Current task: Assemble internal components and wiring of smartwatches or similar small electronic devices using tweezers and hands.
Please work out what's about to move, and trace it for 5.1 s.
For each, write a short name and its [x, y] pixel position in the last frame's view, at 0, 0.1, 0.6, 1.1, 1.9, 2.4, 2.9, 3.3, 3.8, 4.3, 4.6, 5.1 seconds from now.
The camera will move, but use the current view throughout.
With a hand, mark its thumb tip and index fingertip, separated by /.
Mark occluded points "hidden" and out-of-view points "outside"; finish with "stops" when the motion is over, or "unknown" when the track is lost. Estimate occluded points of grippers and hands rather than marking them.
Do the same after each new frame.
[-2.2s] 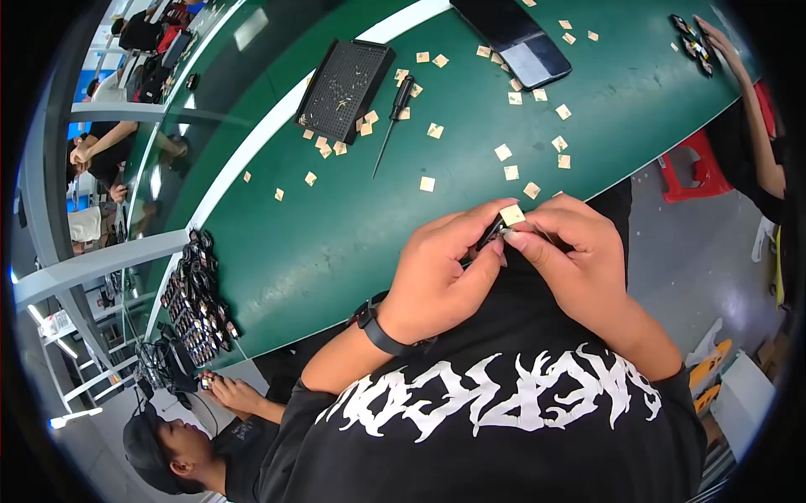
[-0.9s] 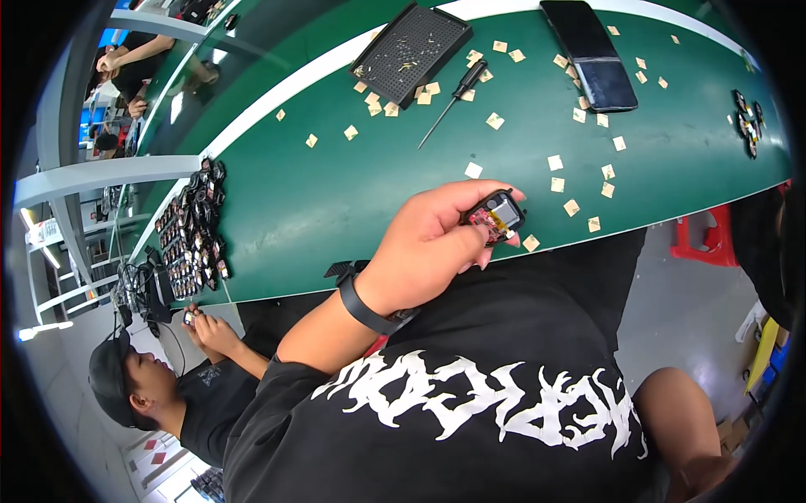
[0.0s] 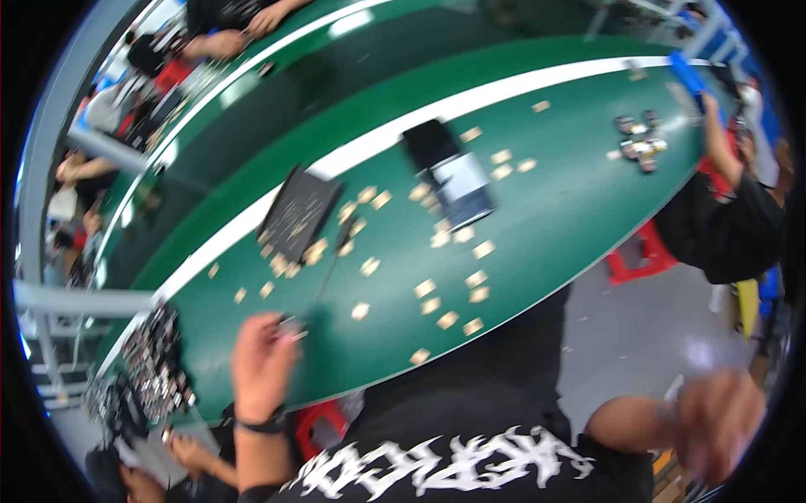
metal tweezers: hidden hidden hidden hidden hidden hidden hidden [480, 406] [482, 383] [479, 381] [490, 373] [483, 364]
open black smartwatch case: [291, 328] [246, 331] hidden hidden [214, 341] [214, 341] [214, 341] hidden hidden hidden hidden hidden
open black smartwatch case: [631, 150] [631, 150] [631, 150] hidden hidden [497, 247] [453, 282] [428, 321] [434, 332] [430, 347] stops
open black smartwatch case: [649, 165] [649, 165] [649, 165] [644, 182] [550, 263] stops
open black smartwatch case: [652, 142] [652, 142] [652, 142] [624, 166] [537, 230] [539, 237] stops
open black smartwatch case: [651, 118] [651, 118] [657, 114] [629, 131] [547, 180] [556, 190] stops
open black smartwatch case: [625, 124] [625, 124] [625, 124] [593, 142] [508, 190] stops
left hand: [289, 339]/[280, 319] [245, 337]/[237, 322] [244, 299]/[216, 291] [643, 183]/[646, 115] [522, 267]/[520, 206] [481, 263]/[490, 234] [447, 301]/[456, 264] [429, 343]/[441, 301] [424, 346]/[433, 325] [429, 362]/[449, 342] [431, 357]/[449, 343] [428, 356]/[446, 336]

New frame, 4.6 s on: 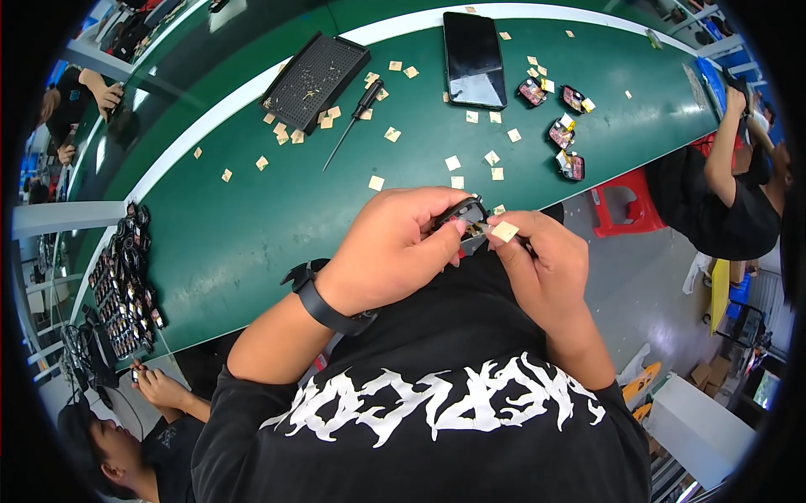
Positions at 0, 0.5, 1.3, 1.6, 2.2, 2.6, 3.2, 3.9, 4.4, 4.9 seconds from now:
metal tweezers: [526, 248] [516, 241] hidden hidden hidden hidden hidden hidden hidden [469, 237]
open black smartwatch case: [460, 218] [456, 215] [455, 236] [422, 228] [412, 234] [414, 235] [370, 196] [378, 157] stops
open black smartwatch case: [572, 166] [572, 166] [572, 166] [572, 166] [574, 175] [574, 176] [565, 169] [575, 177] [535, 194] [432, 210]
left hand: [464, 226]/[479, 215] [459, 226]/[476, 208] [456, 243]/[474, 222] [426, 236]/[437, 210] [390, 261]/[413, 209] [388, 266]/[412, 213] [368, 196]/[370, 195] [304, 135]/[322, 113] [400, 153]/[399, 112] [443, 224]/[447, 192]
right hand: [491, 236]/[494, 218] [482, 229]/[480, 213] [490, 220]/[497, 205] [584, 173]/[607, 162] [565, 178]/[580, 156] [561, 180]/[577, 157] [565, 174]/[582, 158] [561, 183]/[582, 167] [515, 226]/[541, 183] [508, 218]/[488, 232]

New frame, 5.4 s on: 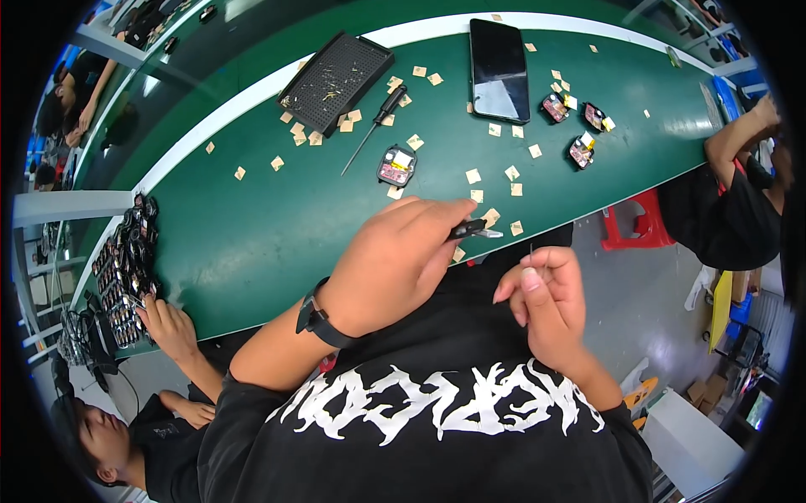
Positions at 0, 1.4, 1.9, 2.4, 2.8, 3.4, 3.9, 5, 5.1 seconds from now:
metal tweezers: [530, 262] [523, 282] [525, 284] [516, 269] [521, 258] [513, 249] [512, 255] [516, 302] [514, 298]
open black smartwatch case: [469, 229] [484, 235] [477, 230] [470, 237] [461, 246] [467, 246] [478, 256] [447, 261] [364, 227]
left hand: [449, 240]/[473, 210] [460, 251]/[488, 214] [460, 247]/[487, 209] [462, 250]/[484, 226] [460, 260]/[485, 237] [459, 260]/[483, 242] [466, 280]/[498, 247] [444, 279]/[467, 215] [362, 238]/[368, 208]
right hand: [525, 274]/[513, 260] [500, 275]/[516, 269] [500, 271]/[520, 269] [491, 266]/[511, 267] [492, 270]/[507, 237] [486, 261]/[488, 250] [485, 263]/[498, 244] [467, 318]/[474, 244] [551, 212]/[579, 174]

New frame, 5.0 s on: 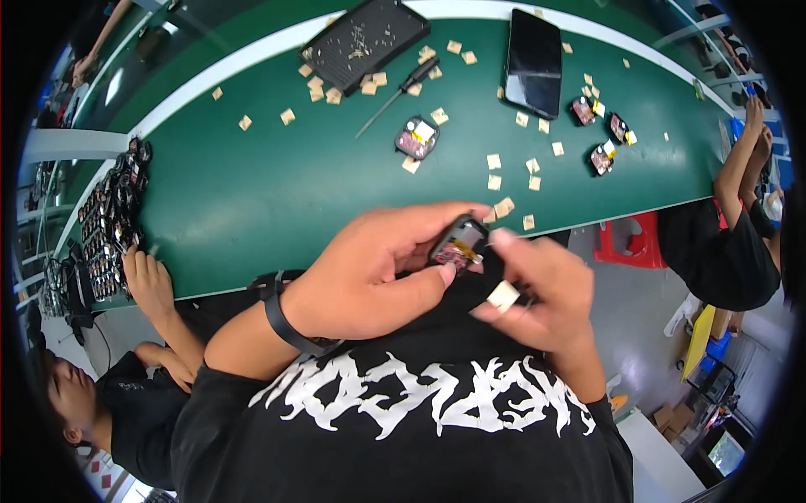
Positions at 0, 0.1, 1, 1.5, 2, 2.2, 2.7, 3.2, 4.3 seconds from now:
metal tweezers: [524, 297] [522, 292] [512, 258] [505, 239] [490, 247] [485, 245] [484, 247] [505, 227] [511, 216]
open black smartwatch case: [460, 244] [372, 196] [142, 208] hidden hidden hidden hidden hidden hidden
open black smartwatch case: [601, 158] [601, 158] [616, 175] [446, 212] [424, 202] [431, 205] [423, 202] [442, 215] [467, 232]
left hand: [456, 262]/[487, 199] [369, 207]/[380, 177] [121, 273]/[140, 215] [450, 225]/[474, 178] [426, 219]/[440, 175] [429, 222]/[449, 181] [431, 218]/[449, 192] [440, 231]/[461, 200] [445, 253]/[483, 199]
right hand: [469, 307]/[491, 230] [564, 212]/[597, 181] [604, 178]/[617, 171] [452, 248]/[482, 191] [470, 248]/[484, 240] [462, 248]/[481, 242] [466, 244]/[483, 242] [459, 222]/[465, 206] [468, 238]/[492, 220]

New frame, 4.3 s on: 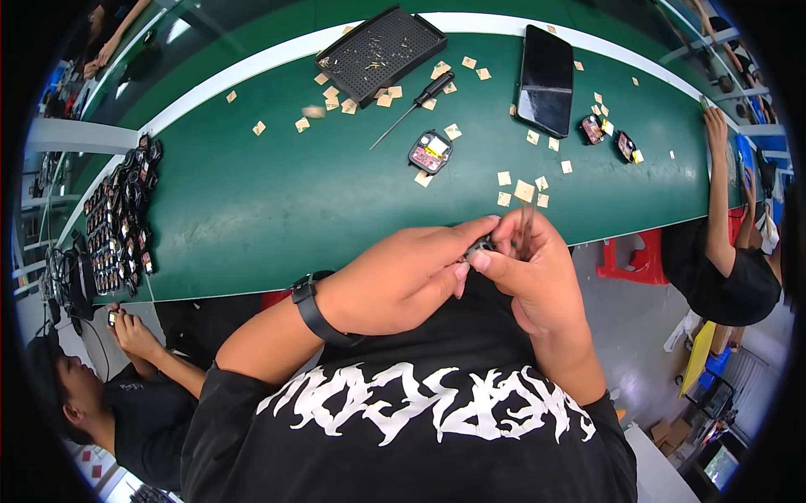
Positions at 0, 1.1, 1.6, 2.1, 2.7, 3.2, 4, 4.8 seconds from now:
metal tweezers: [523, 234] [535, 307] [565, 314] [535, 329] [507, 318] [500, 327] [496, 327] [503, 310]
open black smartwatch case: [480, 249] [478, 275] [466, 272] [473, 281] [480, 289] [486, 293] [482, 293] [462, 271]
left hand: [456, 268]/[495, 217] [445, 301]/[494, 211] [448, 297]/[487, 215] [444, 304]/[478, 241] [439, 305]/[485, 264] [448, 307]/[492, 249] [452, 297]/[496, 255] [447, 281]/[476, 243]
right hand: [479, 255]/[503, 237] [494, 297]/[500, 263] [531, 323]/[557, 295] [546, 321]/[558, 301] [537, 315]/[539, 295] [530, 329]/[532, 304] [528, 327]/[525, 302] [538, 311]/[539, 294]

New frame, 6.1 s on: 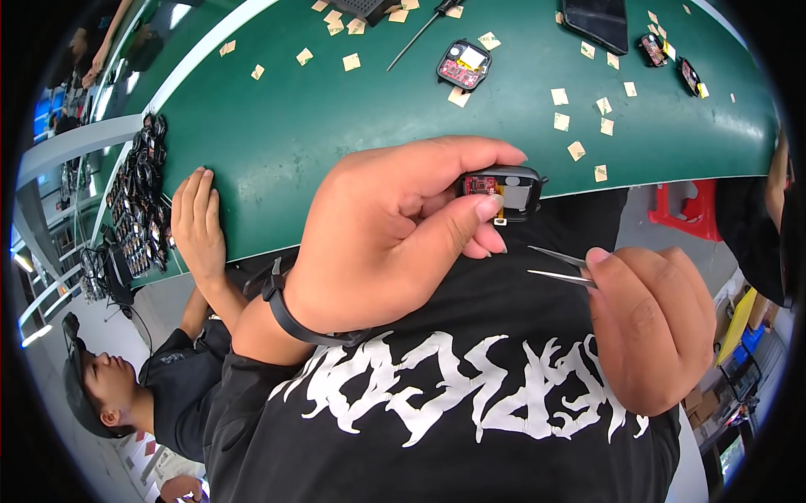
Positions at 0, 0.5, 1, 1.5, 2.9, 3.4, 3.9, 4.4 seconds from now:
metal tweezers: [569, 269] [540, 256] [538, 238] [705, 115] [641, 155] [590, 230] [575, 214] [614, 189]
open black smartwatch case: [501, 194] [522, 217] [491, 182] [231, 136] hidden hidden hidden hidden
open black smartwatch case: [690, 77] [690, 77] [690, 77] [690, 77] [507, 155] [520, 148] stops
left hand: [489, 206]/[503, 159] [475, 217]/[505, 174] [468, 180]/[490, 145] [211, 139]/[225, 133] [521, 164]/[528, 131] [533, 162]/[541, 118] [524, 153]/[533, 129] [530, 158]/[538, 133]
right hand: [603, 285]/[608, 247] [579, 265]/[581, 233] [587, 252]/[587, 220] [685, 101]/[702, 85] [626, 158]/[611, 143] [572, 192]/[583, 201] [573, 210]/[592, 201] [571, 172]/[576, 150]

